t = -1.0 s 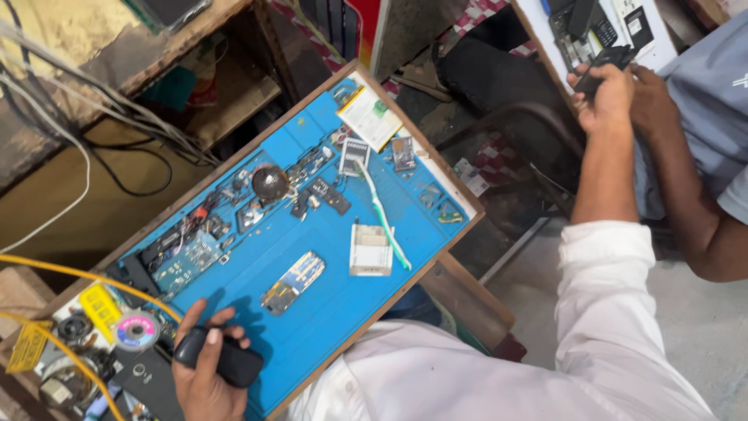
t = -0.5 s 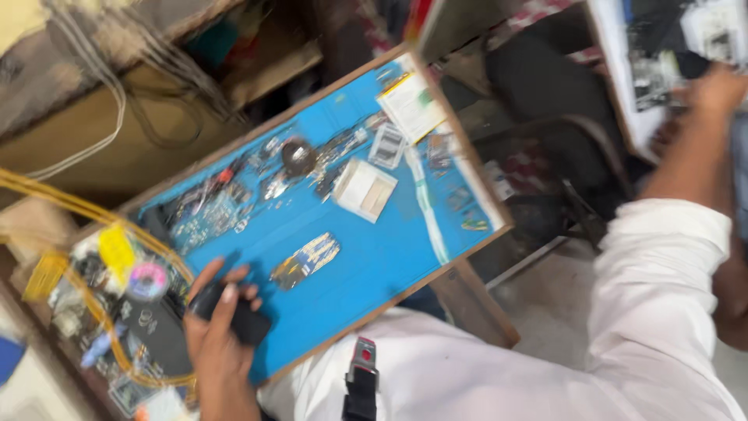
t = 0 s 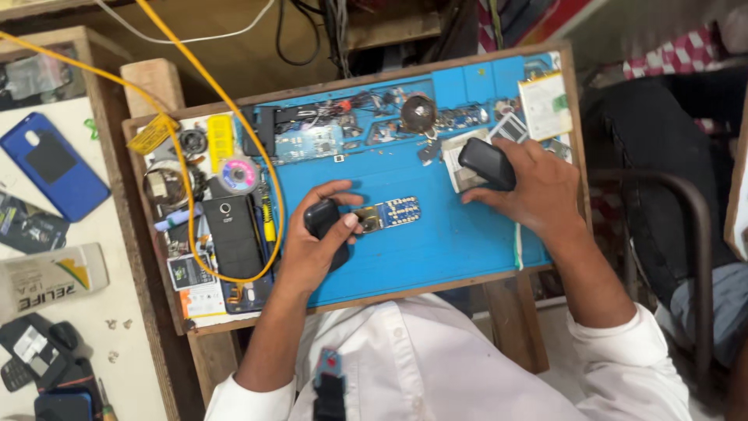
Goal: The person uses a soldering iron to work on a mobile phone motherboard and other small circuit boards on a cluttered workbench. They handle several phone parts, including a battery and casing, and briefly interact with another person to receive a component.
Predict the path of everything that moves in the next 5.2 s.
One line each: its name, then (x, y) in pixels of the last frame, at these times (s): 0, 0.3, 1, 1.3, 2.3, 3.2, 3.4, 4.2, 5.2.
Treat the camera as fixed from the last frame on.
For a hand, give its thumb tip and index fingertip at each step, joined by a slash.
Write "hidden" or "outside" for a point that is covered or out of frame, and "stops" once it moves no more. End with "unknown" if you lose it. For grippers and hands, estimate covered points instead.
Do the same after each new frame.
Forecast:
black rounded phone casing: (326, 232) (322, 232) (323, 229) (296, 245) (234, 301) (229, 287) (220, 276) (216, 315) hidden
dark grey phone: (487, 163) (483, 167) (453, 212) (390, 208) hidden hidden hidden hidden hidden
flat white packet: (463, 161) (467, 150) (419, 205) (350, 215) hidden hidden hidden hidden hidden
black keypad phone with white label: (34, 347) (34, 347) (34, 347) (34, 347) (34, 347) (34, 347) (34, 347) (34, 347) outside
left hand: (353, 215)/(348, 185) (350, 217)/(349, 189) (359, 249)/(351, 203) (331, 232)/(318, 215) (230, 271)/(230, 241) (215, 254)/(221, 224) (172, 249)/(202, 215) (202, 300)/(186, 274) outside
right hand: (467, 199)/(497, 144) (465, 186)/(492, 148) (433, 210)/(432, 198) (355, 227)/(359, 215) outside outside outside (266, 334)/(229, 293) (285, 323)/(258, 296)

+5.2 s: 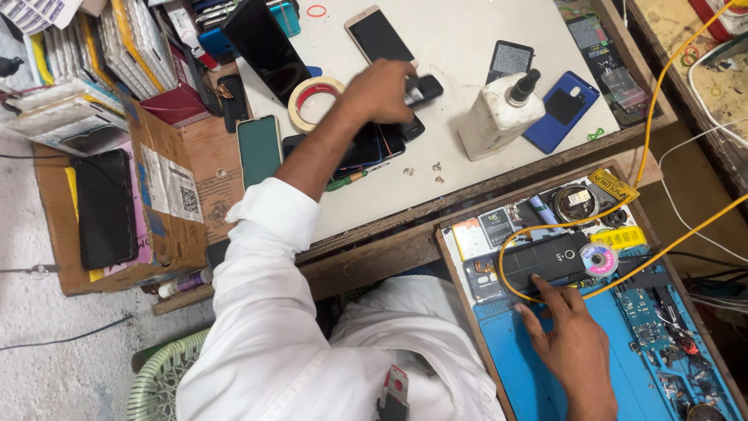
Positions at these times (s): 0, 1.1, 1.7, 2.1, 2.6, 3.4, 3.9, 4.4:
black rounded phone casing: hidden (442, 200) hidden hidden hidden hidden (455, 192) (619, 386)
black keypad phone with white label: (418, 90) (472, 214) (645, 410) (645, 410) (645, 410) hidden hidden hidden
small black keypad phone: (409, 125) (409, 125) (420, 118) (426, 135) (570, 337) (680, 407) (655, 420) hidden
gold smartphone: (380, 39) (380, 39) (380, 39) (380, 39) (380, 39) (385, 21) (486, 206) (634, 401)
left hand: (404, 115)/(407, 77) (463, 165)/(477, 170) (400, 121)/(425, 97) (416, 158)/(431, 129) (455, 133)/(461, 113) (395, 59)/(380, 51) (440, 224)/(497, 191) (606, 415)/(604, 412)
right hand: (520, 309)/(535, 278) (490, 234)/(495, 215) unknown

